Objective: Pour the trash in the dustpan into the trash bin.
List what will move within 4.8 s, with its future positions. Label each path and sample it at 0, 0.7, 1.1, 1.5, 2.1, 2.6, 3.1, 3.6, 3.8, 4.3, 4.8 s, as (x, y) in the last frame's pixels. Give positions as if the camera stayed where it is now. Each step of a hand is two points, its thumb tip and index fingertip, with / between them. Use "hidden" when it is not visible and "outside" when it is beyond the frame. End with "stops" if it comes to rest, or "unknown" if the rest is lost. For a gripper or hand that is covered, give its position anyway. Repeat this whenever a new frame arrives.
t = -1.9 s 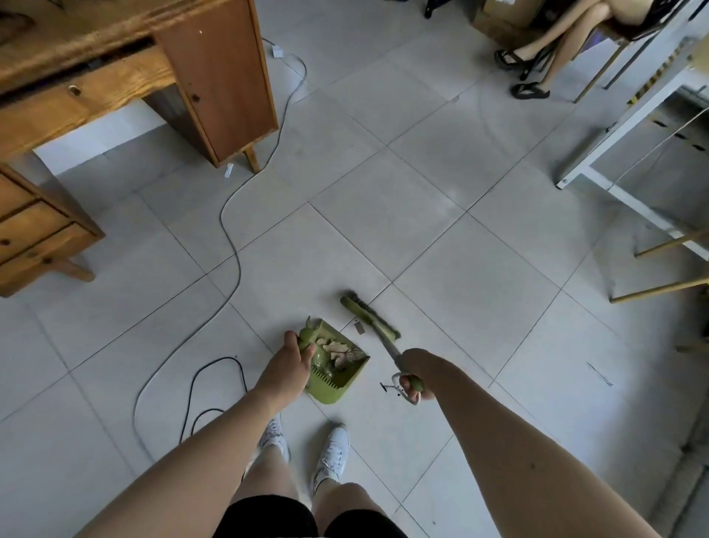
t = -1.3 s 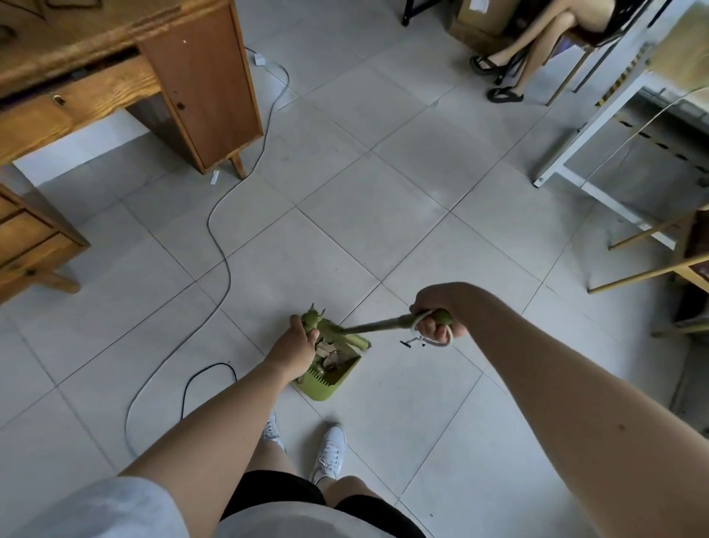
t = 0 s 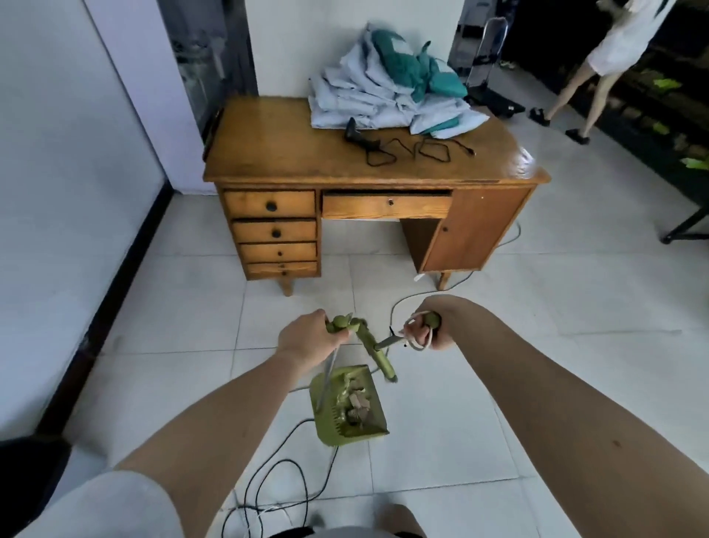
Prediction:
green long-handled dustpan: (341, 406) (200, 359) (83, 416) outside outside outside outside outside outside outside outside
green broom with hanging loop: (383, 345) (235, 303) (115, 335) (51, 345) (53, 279) (73, 263) (82, 269) (85, 278) (86, 277) (81, 276) (55, 282)
pile of cardboard scraps: (357, 405) (215, 348) (103, 399) outside outside outside outside outside outside outside outside
left hand: (352, 327)/(327, 333) (130, 308)/(112, 329) outside outside outside outside outside outside outside outside outside
right hand: (421, 323)/(416, 320) (250, 260)/(249, 257) (131, 284)/(131, 282) (56, 285)/(53, 278) (55, 244)/(51, 237) (75, 233)/(70, 229) (86, 242)/(81, 238) (90, 246)/(88, 244) (88, 248)/(85, 244) (81, 245)/(78, 241) (54, 250)/(51, 245)

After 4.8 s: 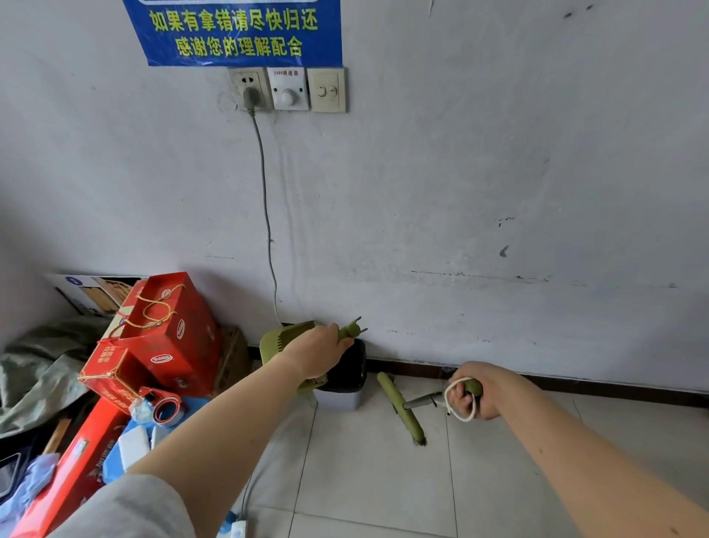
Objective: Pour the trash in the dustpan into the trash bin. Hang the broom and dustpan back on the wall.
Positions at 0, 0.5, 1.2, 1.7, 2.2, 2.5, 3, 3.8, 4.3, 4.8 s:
green long-handled dustpan: (284, 346) (299, 360) (305, 364) (322, 363) (333, 357) (334, 357) (328, 359) (318, 364) (287, 375) (214, 363)
green broom with hanging loop: (413, 405) (414, 416) (456, 441) (464, 452) (475, 462) (476, 465) (467, 466) (445, 464) (387, 435) (277, 391)
pile of cardboard scraps: (316, 371) (309, 376) (317, 381) (327, 380) (333, 376) (343, 381) hidden hidden hidden hidden
left hand: (349, 337)/(330, 343) (388, 361)/(375, 360) (410, 387)/(417, 384) (428, 409)/(435, 404) (427, 431)/(427, 430) (414, 443)/(413, 438) (396, 446)/(391, 439) (378, 418)/(362, 404) (297, 356)/(275, 340) (213, 300)/(179, 291)
right hand: (453, 391)/(453, 391) (457, 405)/(456, 409) (503, 435)/(508, 437) (517, 456)/(518, 457) (526, 466)/(527, 470) (532, 469)/(531, 473) (523, 471)/(523, 476) (497, 466)/(496, 470) (429, 407)/(422, 411) (320, 317)/(306, 333)

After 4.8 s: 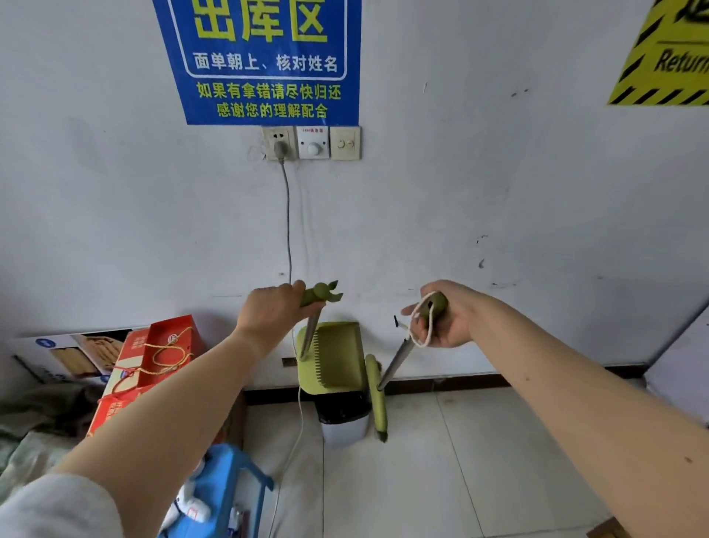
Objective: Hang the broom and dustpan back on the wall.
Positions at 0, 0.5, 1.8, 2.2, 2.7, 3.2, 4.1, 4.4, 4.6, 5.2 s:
green long-handled dustpan: (328, 357) (323, 422) (438, 345) (440, 324) (405, 317) (393, 302) (403, 281) (413, 282) (420, 285) (415, 275)
green broom with hanging loop: (393, 366) (384, 323) (482, 266) (493, 248) (436, 275) (403, 251) (409, 221) (414, 226) (427, 232) (436, 243)
left hand: (321, 305)/(289, 301) (315, 264)/(308, 264) (456, 233)/(408, 236) (464, 215)/(429, 224) (433, 219)/(410, 228) (413, 199)/(378, 209) (419, 178)/(406, 190) (424, 185)/(403, 194) (439, 190)/(428, 192) (457, 206)/(442, 208)
right hand: (417, 303)/(411, 315) (381, 162)/(382, 185) (466, 111)/(475, 131) (478, 93)/(471, 131) (437, 218)/(426, 214) (393, 238)/(400, 244) (386, 255)/(390, 248) (392, 255)/(397, 250) (403, 253)/(405, 251) (466, 161)/(452, 156)

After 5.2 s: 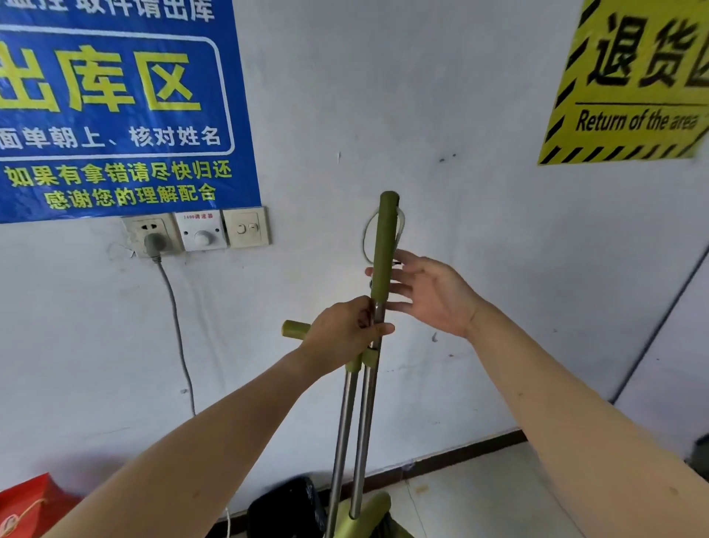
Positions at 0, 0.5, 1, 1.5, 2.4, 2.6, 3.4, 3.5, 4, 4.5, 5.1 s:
green long-handled dustpan: (342, 444) (401, 411) (477, 360) (491, 292) (435, 270) (433, 257) (438, 268) (441, 267) (440, 272) (443, 266) (439, 273)
green broom with hanging loop: (370, 383) (422, 372) (497, 314) (493, 281) (445, 247) (442, 234) (446, 246) (449, 244) (448, 249) (452, 245) (447, 250)
left hand: (392, 323)/(372, 327) (431, 329)/(414, 326) (493, 318)/(480, 318) (475, 204)/(475, 214) (442, 170)/(446, 175) (438, 154)/(439, 157) (433, 168)/(430, 172) (433, 167)/(431, 171) (440, 163)/(436, 166) stops
right hand: (394, 266)/(375, 256) (461, 164)/(476, 174) (473, 167)/(473, 171) (484, 182)/(483, 199) (460, 162)/(458, 162) (459, 144)/(457, 144) (454, 162)/(462, 164) (456, 158)/(463, 160) (455, 164)/(463, 166) (458, 153)/(465, 155) (449, 167)/(456, 175)

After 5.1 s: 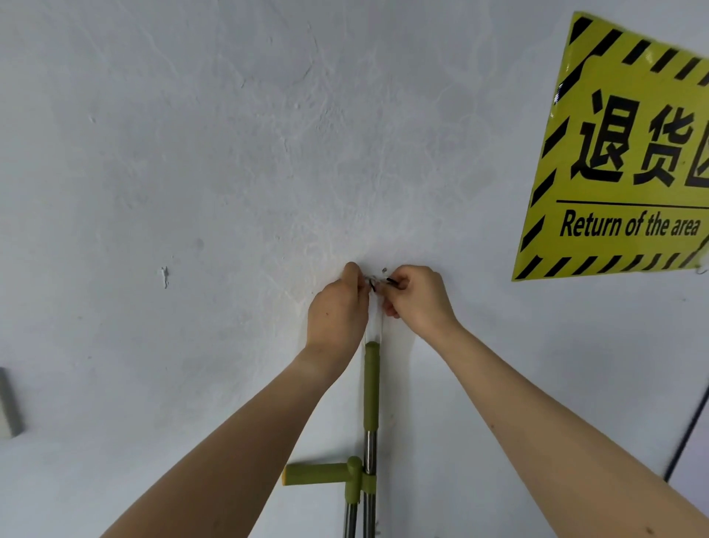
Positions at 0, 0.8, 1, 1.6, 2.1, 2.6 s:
green long-handled dustpan: (352, 496) (352, 489) (353, 492) (349, 471) (346, 485) (350, 491)
green broom with hanging loop: (371, 440) (371, 436) (370, 437) (367, 417) (365, 431) (369, 437)
right hand: (378, 284)/(390, 297) (386, 277)/(397, 281) (387, 282)/(390, 280) (409, 249)/(404, 244) (399, 284)/(405, 283) (384, 292)/(392, 289)

